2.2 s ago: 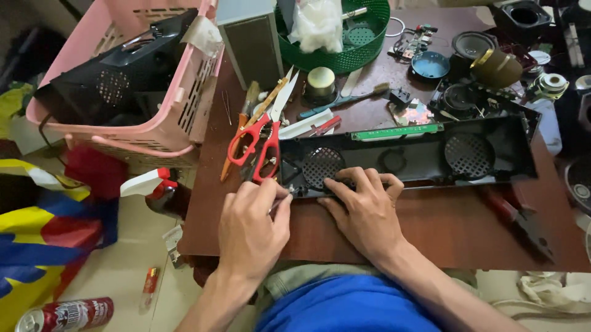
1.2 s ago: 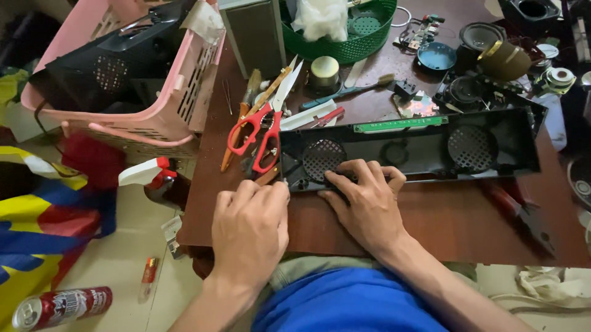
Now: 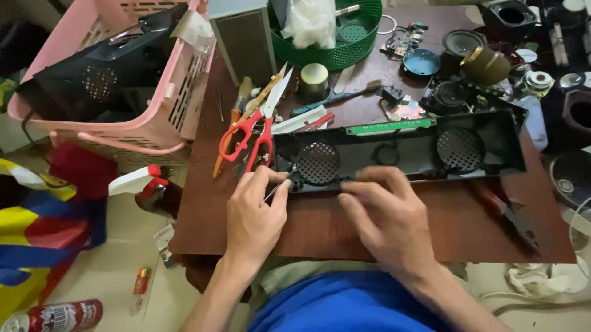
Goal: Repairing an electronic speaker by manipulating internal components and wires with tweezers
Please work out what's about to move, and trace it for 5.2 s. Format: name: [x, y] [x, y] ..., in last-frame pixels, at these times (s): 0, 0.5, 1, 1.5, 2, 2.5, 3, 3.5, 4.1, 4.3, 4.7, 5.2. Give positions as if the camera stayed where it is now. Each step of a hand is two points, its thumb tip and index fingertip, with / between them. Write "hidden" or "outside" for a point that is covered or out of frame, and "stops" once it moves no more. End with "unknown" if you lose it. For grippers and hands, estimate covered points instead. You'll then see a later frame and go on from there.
long black speaker housing with green circuit strip: [399, 152] [407, 157] [451, 135] [449, 136] [448, 137] [447, 138] [449, 135] [450, 137] [446, 134] [445, 134] [446, 135] [451, 133]
metal tweezers: [274, 190] [278, 193] [309, 161] [312, 171] [312, 174] [306, 173] [305, 169] [308, 172] [316, 176] [312, 171] [306, 174] [336, 178]
left hand: [288, 186]/[286, 186] [292, 189]/[290, 189] [320, 154]/[316, 155] [325, 169]/[322, 170] [320, 168]/[317, 166] [316, 172]/[310, 168] [315, 171]/[311, 166] [319, 169]/[315, 167] [325, 169]/[321, 168] [326, 169]/[322, 168] [318, 169]/[314, 169] [349, 172]/[347, 171]
right hand: [343, 198]/[342, 189] [383, 178]/[365, 186] [414, 155]/[403, 168] [412, 157]/[406, 171] [415, 158]/[408, 170] [415, 159]/[396, 171] [417, 161]/[395, 168] [413, 159]/[394, 169] [412, 159]/[397, 172] [412, 157]/[399, 171] [414, 159]/[404, 172] [412, 161]/[398, 168]

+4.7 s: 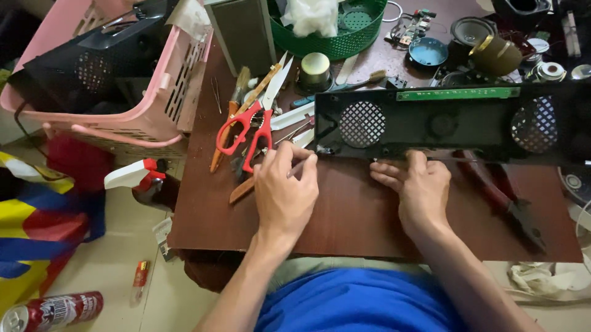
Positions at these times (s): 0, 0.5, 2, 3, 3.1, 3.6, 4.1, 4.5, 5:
metal tweezers: [300, 165] [331, 169] [328, 179] [320, 177] [341, 183] [317, 179] [335, 177] [339, 176] [323, 171]
left hand: [313, 160]/[309, 160] [345, 163]/[342, 162] [338, 174]/[336, 170] [330, 172]/[330, 170] [354, 178]/[352, 175] [328, 173]/[327, 171] [344, 171]/[343, 169] [352, 170]/[351, 169] [335, 168]/[330, 166]
right hand: [412, 149]/[402, 162] [411, 151]/[396, 158] [414, 159]/[396, 162] [413, 157]/[394, 165] [410, 157]/[395, 164] [413, 158]/[396, 165] [409, 155]/[386, 164] stops

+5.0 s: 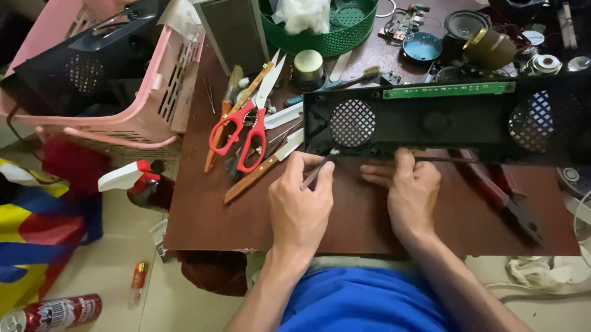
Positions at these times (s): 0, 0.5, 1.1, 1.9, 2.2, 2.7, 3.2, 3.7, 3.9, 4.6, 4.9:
metal tweezers: [316, 171] [312, 171] [337, 174] [340, 176] [319, 169] [317, 168] [318, 174] [344, 179] [319, 171] [346, 164] [340, 156]
left hand: [328, 168]/[323, 165] [327, 166]/[322, 165] [345, 165]/[346, 164] [344, 165]/[346, 165] [327, 161]/[326, 161] [329, 166]/[322, 162] [322, 168]/[321, 167] [353, 171]/[354, 170] [330, 166]/[333, 162] [359, 159]/[360, 157] [353, 151]/[354, 150]
right hand: [403, 151]/[378, 166] [400, 151]/[374, 165] [402, 154]/[380, 166] [397, 155]/[372, 169] [400, 152]/[379, 167] [397, 154]/[373, 168] [396, 155]/[373, 166] [383, 155]/[373, 176] [392, 152]/[373, 176] [397, 156]/[387, 173] [399, 154]/[387, 173]

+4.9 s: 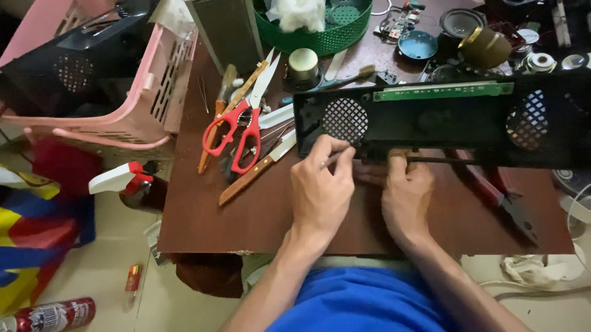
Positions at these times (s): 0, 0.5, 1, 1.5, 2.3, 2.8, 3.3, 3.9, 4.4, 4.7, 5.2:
long black speaker housing with green circuit strip: [435, 122] [434, 121] [429, 121] [428, 123] [432, 122] [435, 125] [433, 123] [420, 129] [420, 129] [421, 132] [420, 134]
metal tweezers: [335, 157] [327, 158] [335, 168] [323, 165] [320, 165] [349, 166] [354, 154] [325, 159] [326, 162] stops
left hand: [349, 151]/[350, 150] [344, 155]/[345, 151] [345, 160]/[350, 157] [342, 162]/[343, 160] [340, 159]/[340, 160] [359, 154]/[360, 155] [367, 149]/[365, 147] [344, 156]/[342, 155] [344, 160]/[340, 156] [341, 164]/[341, 163] [338, 160]/[334, 159]
right hand: [396, 154]/[383, 174] [397, 155]/[383, 173] [393, 155]/[382, 171] [392, 159]/[380, 171] [395, 153]/[380, 167] [398, 158]/[384, 177] [395, 153]/[396, 192] [380, 146]/[368, 167] [368, 159]/[373, 137] [363, 161]/[367, 151] [361, 163]/[366, 154]

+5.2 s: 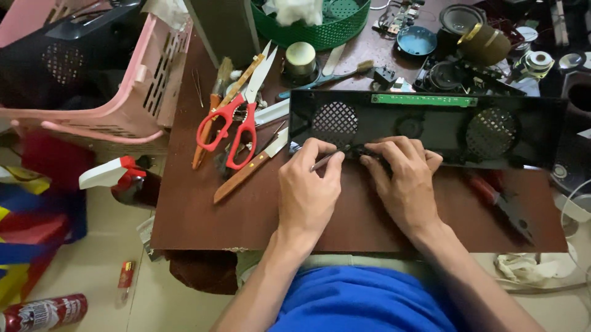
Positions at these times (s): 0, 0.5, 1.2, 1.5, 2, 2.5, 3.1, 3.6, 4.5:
long black speaker housing with green circuit strip: [422, 130] [423, 130] [422, 130] [418, 129] [416, 130] [431, 134] [431, 140] stops
left hand: [338, 156]/[335, 154] [341, 157]/[338, 155] [338, 156]/[341, 154] [325, 163]/[324, 160] [330, 160]/[327, 158] [333, 155]/[333, 155] [329, 153]/[327, 152] [326, 158]/[325, 157] [326, 163]/[327, 161]

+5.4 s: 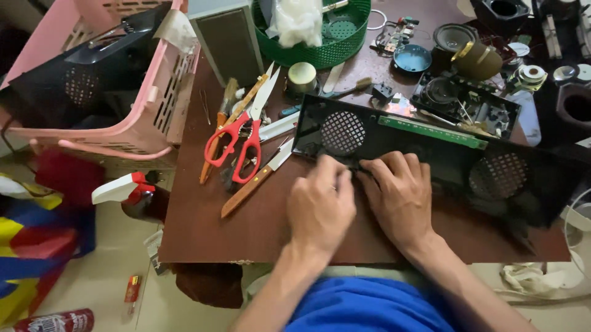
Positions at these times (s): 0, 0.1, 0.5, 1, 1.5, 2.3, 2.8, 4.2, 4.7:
metal tweezers: [337, 183] [336, 180] [318, 173] [335, 185] [324, 181] [299, 170] [311, 174] stops
left hand: [345, 179]/[342, 175] [344, 177]/[343, 174] [325, 169]/[323, 165] [348, 179]/[345, 176] [331, 172]/[333, 172] [306, 168]/[304, 166] [322, 170]/[319, 169] [319, 176]/[316, 173] [323, 177]/[320, 174]
right hand: [359, 171]/[364, 165] [358, 173]/[363, 165] [359, 172]/[364, 165] [359, 173]/[363, 165] [359, 170]/[364, 164] [360, 169]/[365, 162] [358, 169]/[366, 151] [355, 181]/[352, 178] [354, 182]/[352, 177]

